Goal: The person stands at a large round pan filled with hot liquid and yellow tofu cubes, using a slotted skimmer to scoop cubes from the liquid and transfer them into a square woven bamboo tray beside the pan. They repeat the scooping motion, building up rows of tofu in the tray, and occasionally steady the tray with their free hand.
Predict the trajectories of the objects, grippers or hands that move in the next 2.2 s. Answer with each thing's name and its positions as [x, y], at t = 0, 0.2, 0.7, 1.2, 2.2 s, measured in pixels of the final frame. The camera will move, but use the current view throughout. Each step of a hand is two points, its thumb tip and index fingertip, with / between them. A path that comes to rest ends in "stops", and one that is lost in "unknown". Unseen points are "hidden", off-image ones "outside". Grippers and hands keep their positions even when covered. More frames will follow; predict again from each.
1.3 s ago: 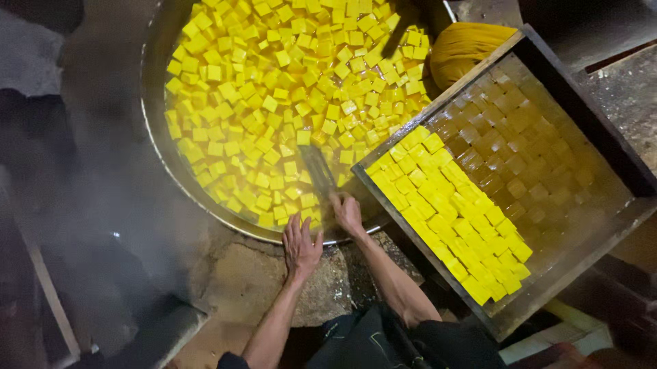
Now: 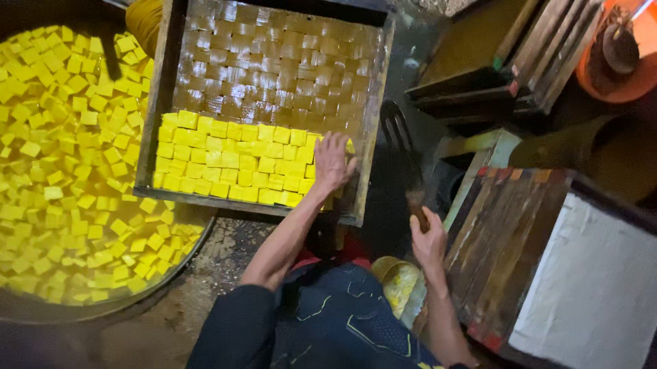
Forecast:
dark slotted skimmer: [404, 156] [409, 159] [325, 130] [165, 202] [168, 195]
left hand: [355, 157]/[346, 134] [350, 134]/[347, 120] [262, 183]/[245, 170] [185, 230]/[165, 230] [212, 239]/[199, 239]
right hand: [414, 217]/[425, 207] [418, 218]/[426, 208] [357, 174]/[358, 178] [190, 210]/[211, 217] [179, 205]/[197, 203]

